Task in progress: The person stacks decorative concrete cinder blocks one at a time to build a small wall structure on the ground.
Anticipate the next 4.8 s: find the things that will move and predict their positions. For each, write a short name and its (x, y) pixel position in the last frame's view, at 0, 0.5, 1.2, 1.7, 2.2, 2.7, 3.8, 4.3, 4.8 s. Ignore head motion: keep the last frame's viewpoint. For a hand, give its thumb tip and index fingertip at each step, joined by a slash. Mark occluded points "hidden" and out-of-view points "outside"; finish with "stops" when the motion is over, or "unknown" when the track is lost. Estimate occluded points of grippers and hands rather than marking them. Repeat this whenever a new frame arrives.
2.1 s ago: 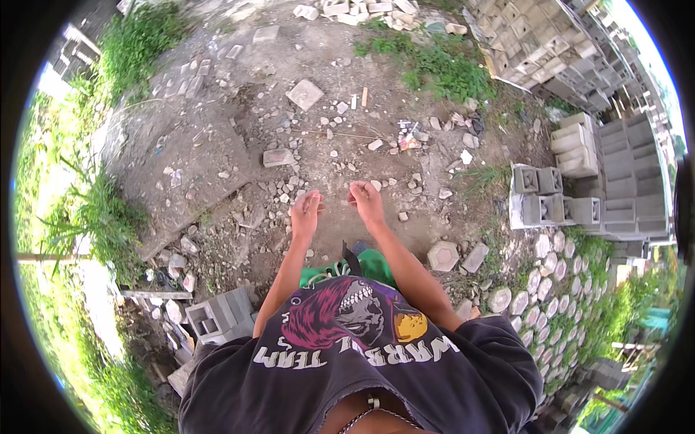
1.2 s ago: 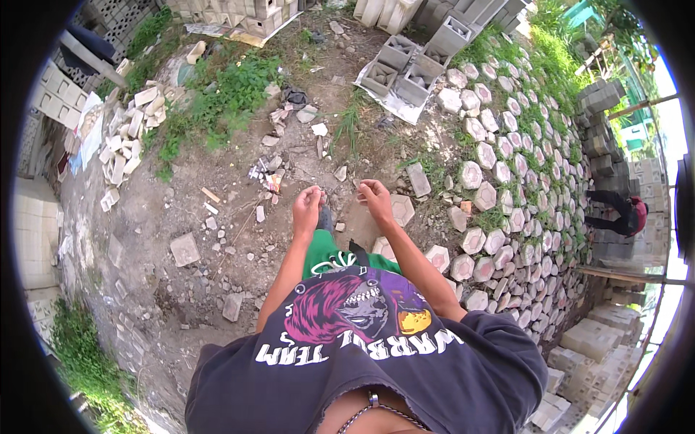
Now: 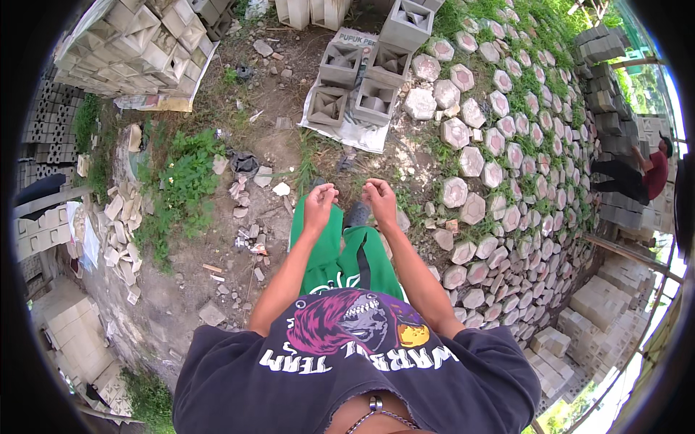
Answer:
concrete block with X-shaped triangular pattern: (328, 105) (328, 105) (328, 105) (328, 109) (327, 114) (320, 112) (270, 121) (266, 205) (284, 299)
left hand: (332, 190)/(333, 186) (317, 144)/(318, 143) (310, 110)/(299, 108) (315, 114)/(312, 109) (315, 119)/(312, 114) (309, 124)/(304, 118) (269, 157)/(253, 153) (289, 233)/(273, 236) (314, 311)/(302, 314)
right hand: (368, 184)/(367, 181) (356, 132)/(356, 133) (338, 111)/(351, 107) (340, 117)/(350, 105) (339, 122)/(348, 109) (336, 116)/(337, 99) (305, 101)/(282, 86) (280, 168)/(245, 166) (276, 267)/(251, 275)

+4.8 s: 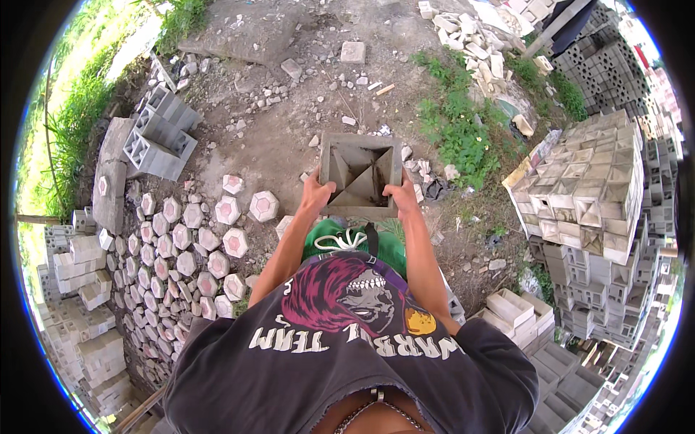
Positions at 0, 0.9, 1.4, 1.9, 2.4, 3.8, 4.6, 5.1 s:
concrete block with X-shaped triangular pattern: (361, 175) (285, 124) (261, 107) (215, 104) (189, 108) (157, 121) (184, 131) (188, 140)
left hand: (333, 187)/(333, 170) (273, 144)/(263, 137) (253, 124)/(240, 129) (209, 121)/(201, 127) (183, 123)/(178, 132) (151, 133)/(152, 136) (180, 143)/(181, 147) (187, 150)/(187, 152)
right hand: (387, 192)/(392, 163) (310, 118)/(303, 103) (284, 97)/(277, 88) (231, 94)/(227, 84) (203, 96)/(200, 90) (164, 111)/(171, 104) (189, 121)/(192, 115) (195, 132)/(194, 127)

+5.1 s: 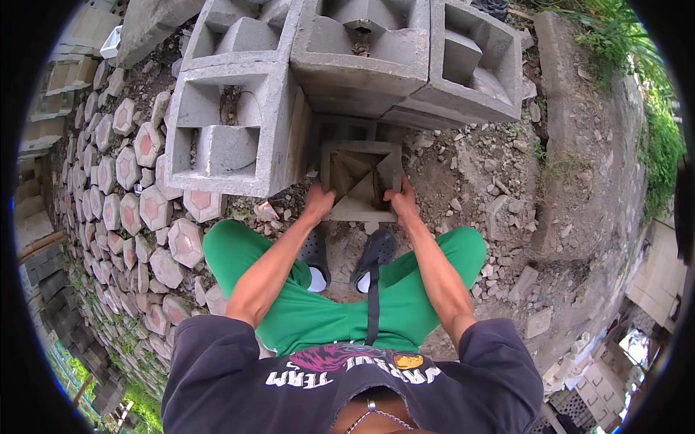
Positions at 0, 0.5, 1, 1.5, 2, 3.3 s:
concrete block with X-shaped triangular pattern: (361, 180) (361, 156) (365, 159) (365, 160) (358, 157) (349, 152)
left hand: (335, 193)/(330, 181) (332, 166)/(325, 153) (343, 174)/(328, 159) (338, 179)/(334, 178) (313, 174)/(325, 170) (306, 177)/(319, 167)
right hand: (388, 200)/(397, 169) (385, 174)/(394, 144) (388, 174)/(394, 152) (387, 163)/(379, 163) (382, 161)/(382, 156) (393, 149)/(371, 150)

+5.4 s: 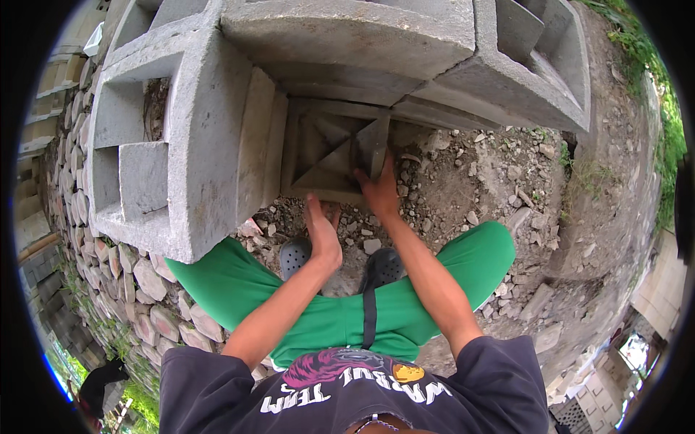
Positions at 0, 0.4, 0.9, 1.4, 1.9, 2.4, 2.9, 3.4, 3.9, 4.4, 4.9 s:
left hand: (301, 199)/(313, 191) (335, 206)/(342, 156) (338, 200)/(346, 150) (344, 203)/(339, 150) outside/(350, 403) unknown
right hand: (358, 166)/(383, 141) (358, 181)/(376, 156) (364, 185)/(381, 155) (364, 181)/(378, 150) (422, 415)/(478, 339) unknown

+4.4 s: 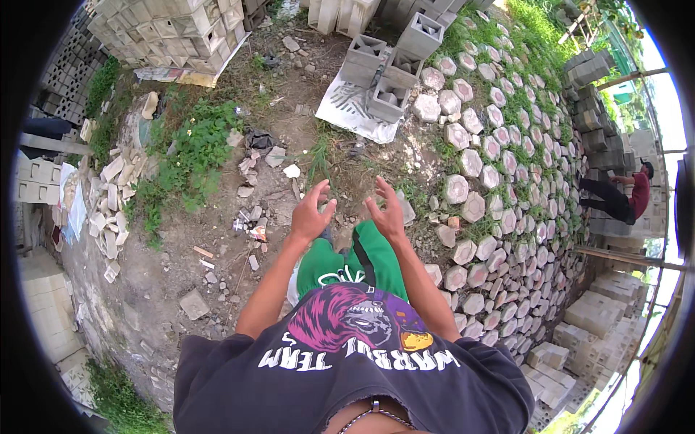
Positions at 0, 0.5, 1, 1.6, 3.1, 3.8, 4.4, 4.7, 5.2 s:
concrete block with curved split pattern: (388, 102) (388, 102) (388, 102) (385, 106) (377, 93) (308, 126) (294, 221) (328, 244) (336, 276)
left hand: (334, 203)/(326, 182) (387, 107)/(382, 94) (399, 87)/(395, 81) (377, 98)/(375, 83) (365, 96)/(338, 84) (315, 150)/(275, 162) (330, 224)/(320, 269) (360, 232)/(376, 275) (365, 264)/(385, 296)
right hand: (368, 201)/(379, 179) (417, 118)/(427, 106) (417, 95)/(421, 89) (399, 105)/(407, 95) (404, 77)/(399, 55) (323, 96)/(298, 83) (270, 196)/(241, 216) (293, 236)/(278, 266) (306, 280)/(298, 310)

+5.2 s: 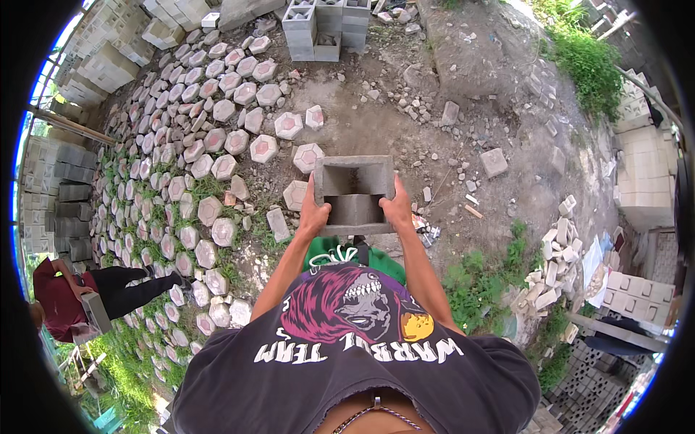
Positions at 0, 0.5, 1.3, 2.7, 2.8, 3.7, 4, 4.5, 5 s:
concrete block with curved split pattern: (354, 194) (344, 115) (354, 51) (330, 19) (331, 22) (336, 47) stops
left hand: (327, 207)/(313, 172) (317, 121)/(309, 93) (334, 54)/(326, 39) (315, 22)/(310, 14) (316, 25)/(311, 17) (325, 48)/(320, 42) stops
right hand: (383, 201)/(396, 172) (369, 123)/(384, 104) (372, 55)/(380, 42) (344, 20)/(351, 15) (345, 24)/(351, 21) (347, 50)/(352, 44) (344, 46)/(349, 40) (345, 50)/(352, 45) (349, 46)/(347, 54)

